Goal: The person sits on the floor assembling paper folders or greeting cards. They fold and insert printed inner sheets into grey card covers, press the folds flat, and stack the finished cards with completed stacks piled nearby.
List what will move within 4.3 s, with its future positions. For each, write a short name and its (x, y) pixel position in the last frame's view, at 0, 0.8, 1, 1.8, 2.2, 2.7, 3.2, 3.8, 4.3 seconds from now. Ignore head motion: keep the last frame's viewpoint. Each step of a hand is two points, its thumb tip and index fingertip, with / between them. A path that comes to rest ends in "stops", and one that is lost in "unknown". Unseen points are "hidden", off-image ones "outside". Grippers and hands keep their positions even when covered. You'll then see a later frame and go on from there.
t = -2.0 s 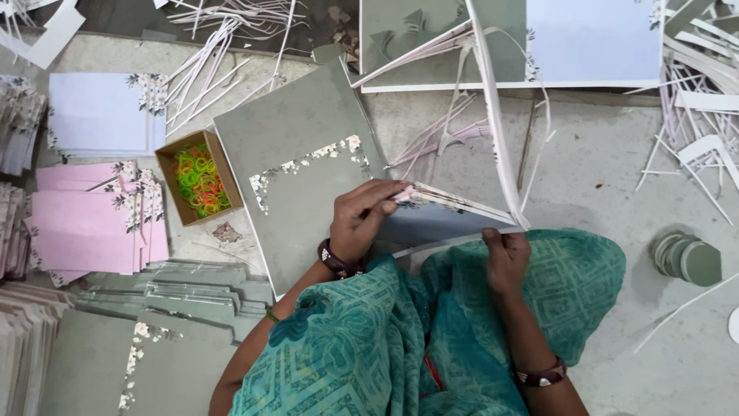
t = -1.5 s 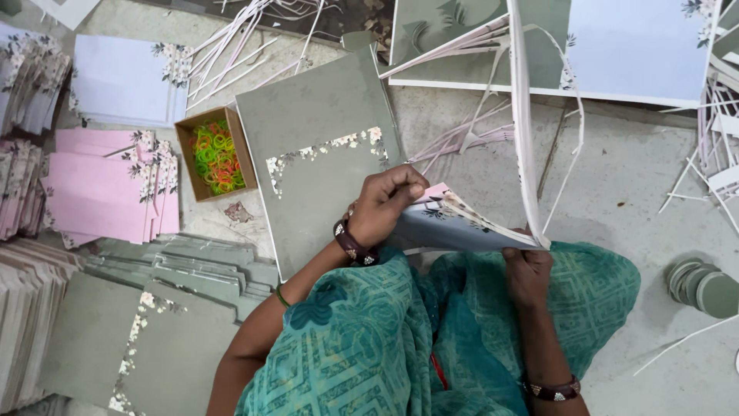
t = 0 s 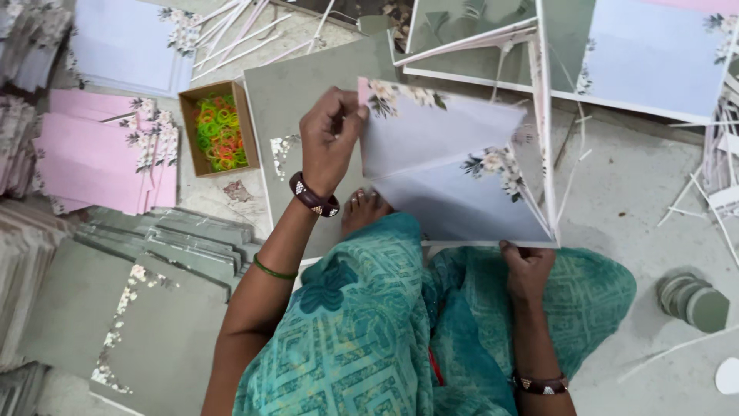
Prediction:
thin bunch of lavender floral cards: (436, 127) (286, 87) (231, 82) (149, 66) stops
thick bunch of lavender floral cards: (464, 203) (484, 182) (493, 184) (489, 184) (489, 201) (479, 237) (492, 232) (470, 224) (479, 225)
white and grey die-cut waste frame: (540, 87) (545, 63) (549, 57) (549, 60) (550, 65) (527, 110) (521, 87) (514, 101) (525, 98)
left hand: (354, 110)/(353, 113) (211, 116)/(213, 117) (163, 110)/(164, 114) (298, 91)/(289, 70) (455, 196)/(461, 159) (429, 241)/(440, 220) (435, 245)/(445, 228) (396, 245)/(417, 222) (412, 237)/(424, 219)
right hand: (504, 242)/(509, 234) (518, 231)/(531, 208) (522, 233)/(540, 206) (521, 232)/(529, 218) (519, 236)/(532, 217) (493, 244)/(494, 233) (520, 231)/(515, 221) (505, 210)/(507, 203) (516, 199)/(538, 186)

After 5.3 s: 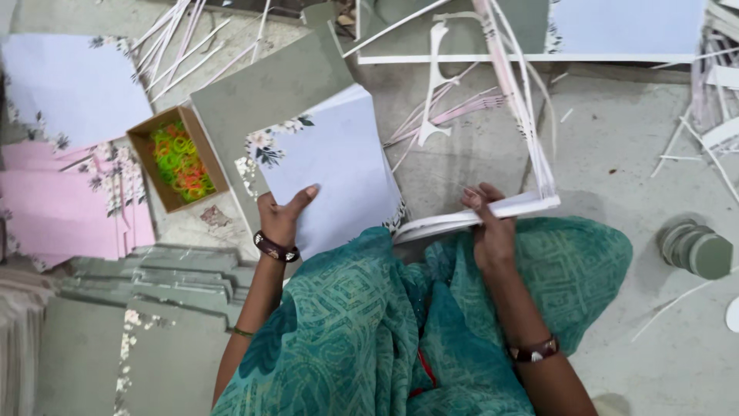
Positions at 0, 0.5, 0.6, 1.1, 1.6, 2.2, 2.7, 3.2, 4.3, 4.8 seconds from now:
thick bunch of lavender floral cards: (328, 173) (142, 137) (201, 135) (82, 103) (32, 76) stops
stack of grey floral card covers: (271, 116) (271, 116) (271, 116) (271, 116) (271, 116) (297, 145) (305, 150) (404, 150) (449, 141) (448, 129)
white and grey die-cut waste frame: (510, 81) (507, 26) (507, 26) (507, 26) (507, 26) (517, 43) (557, 52) outside (680, 59) (633, 53)
left hand: (311, 192)/(307, 187) (135, 169)/(130, 165) (178, 164)/(168, 161) (57, 117)/(86, 122) (162, 164)/(169, 169) (272, 182)/(239, 180) (256, 160)/(249, 148) (291, 137)/(277, 108) (211, 279)/(176, 251) (256, 128)/(196, 67)
right hand: (480, 205)/(485, 194) (493, 235)/(498, 236) (496, 225)/(496, 225) (454, 216)/(441, 201) (430, 220)/(423, 210) (344, 70)/(355, 63) (399, 95)/(400, 85) (557, 110)/(569, 80) (591, 97)/(593, 84) (563, 92)/(565, 65)

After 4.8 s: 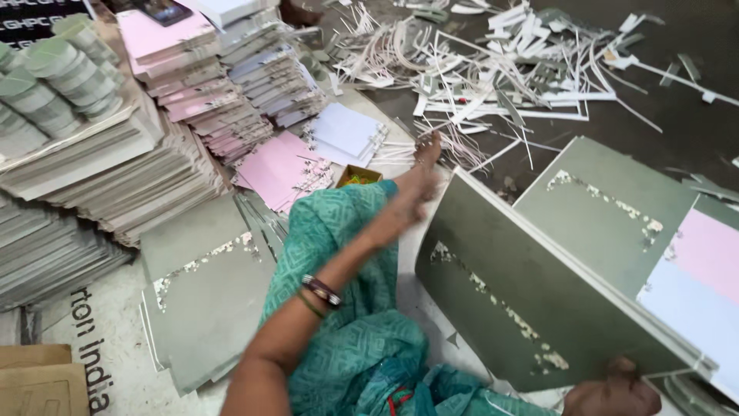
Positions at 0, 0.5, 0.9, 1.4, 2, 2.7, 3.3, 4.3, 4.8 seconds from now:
stack of grey floral card covers: (525, 300) (532, 316) (533, 297) (560, 329) (620, 414) (573, 376) (569, 377) (570, 337) (567, 302)
grey and white offcut strips: hidden (444, 200) (443, 178) (404, 190) (410, 171) (460, 209) (438, 234) stops
left hand: (427, 212)/(427, 172) (452, 232)/(460, 213) (461, 204)/(461, 197) (397, 190)/(395, 185) (409, 167)/(407, 167) (466, 213)/(461, 204) (454, 278)/(458, 294) (469, 290)/(467, 302) (477, 275)/(472, 274)
right hand: (619, 349)/(628, 331) (641, 361)/(652, 341) (618, 344)/(633, 325) (656, 402)/(678, 381) outside outside outside/(686, 404) unknown

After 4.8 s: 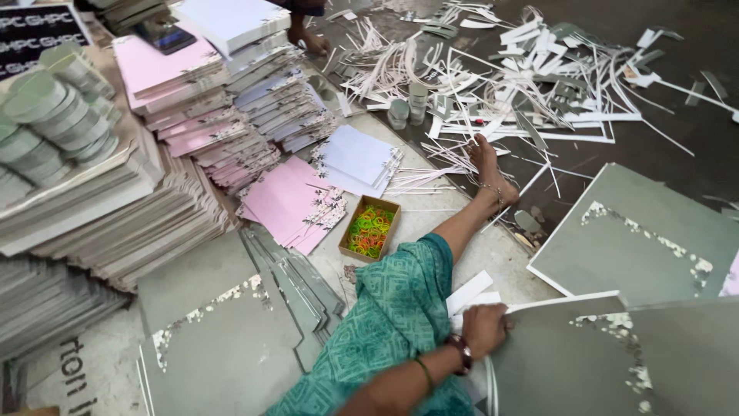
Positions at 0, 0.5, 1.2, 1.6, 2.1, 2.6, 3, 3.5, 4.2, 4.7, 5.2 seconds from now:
stack of grey floral card covers: (618, 358) (588, 342) (564, 409) (550, 401) outside outside (537, 384) (480, 358) (448, 317) (458, 336) (451, 387)
bundle of long white edge trimmings: hidden hidden hidden hidden hidden hidden hidden hidden (612, 368) (651, 389) outside
left hand: (510, 321)/(504, 319) (495, 317)/(492, 301) (506, 357)/(511, 342) (496, 394)/(493, 373) outside (512, 409)/(516, 390) (480, 371)/(481, 362) (428, 346)/(429, 333) (386, 324)/(386, 296) (389, 342)/(391, 320) (382, 396)/(389, 375)

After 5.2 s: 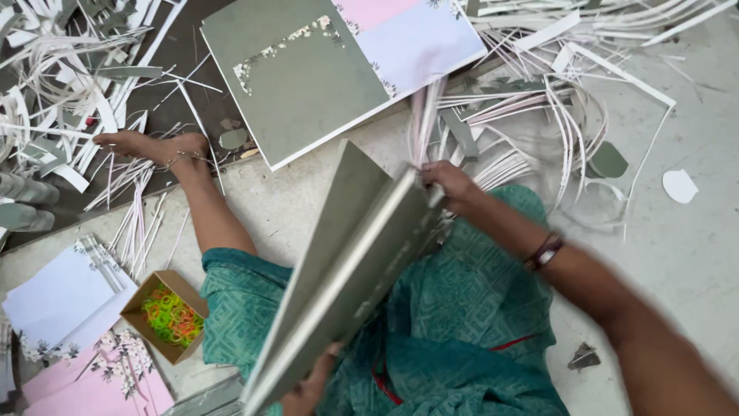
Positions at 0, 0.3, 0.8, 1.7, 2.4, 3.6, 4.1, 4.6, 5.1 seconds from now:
stack of grey floral card covers: (344, 277) (299, 276) (260, 282) (218, 307) (223, 295) (312, 248) (275, 241) (273, 226) (255, 218)
bundle of long white edge trimmings: (425, 127) (430, 149) (397, 154) (379, 218) (378, 211) (422, 173) (415, 144) (415, 139) (441, 199)
left hand: (329, 349)/(314, 336) (283, 347)/(261, 338) (248, 357)/(224, 353) (207, 387)/(210, 372) (212, 378)/(215, 367) (244, 335)/(245, 327) (233, 317)/(236, 304) (237, 298)/(241, 287) (223, 283)/(226, 272)
right hand: (424, 178)/(419, 176) (431, 143)/(426, 147) (382, 220)/(356, 185) (378, 143)/(389, 146) (345, 268)/(338, 278) (368, 274)/(350, 284) (378, 235)/(366, 222) (361, 220)/(365, 192) (354, 213)/(355, 201)

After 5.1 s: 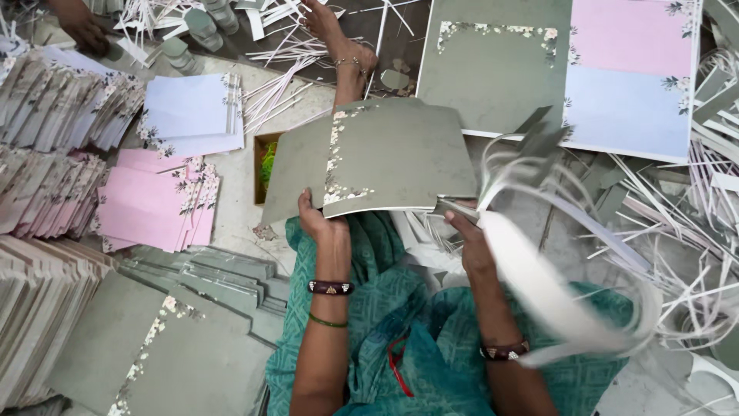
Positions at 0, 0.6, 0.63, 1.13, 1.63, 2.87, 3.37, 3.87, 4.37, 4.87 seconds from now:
stack of grey floral card covers: (369, 159) (364, 170) (363, 170) (363, 164) (348, 155) (167, 362) (206, 298) hidden hidden hidden
white and grey die-cut waste frame: (724, 259) (724, 259) (724, 259) (724, 259) (724, 259) (724, 259) (724, 259) (724, 259) (724, 259) (655, 234)
bundle of long white edge trimmings: (537, 260) (533, 223) (536, 225) (537, 254) (550, 230) (513, 186) (570, 233) (579, 237) (465, 249) (448, 244)
left hand: (304, 190)/(311, 184) (350, 218)/(356, 207) (364, 218)/(370, 208) (397, 206)/(391, 201) (388, 192)/(385, 185) outside (402, 40)/outside (427, 203)/(374, 150) (400, 224)/(393, 212) (390, 227)/(374, 214)
right hand: (451, 215)/(459, 206) (439, 224)/(449, 210) (438, 225)/(450, 211) (425, 234)/(436, 224) (504, 226)/(520, 213) (522, 175)/(517, 165) (489, 197)/(500, 185) (487, 232)/(487, 223) (417, 306)/(426, 276) (665, 188)/(684, 200)

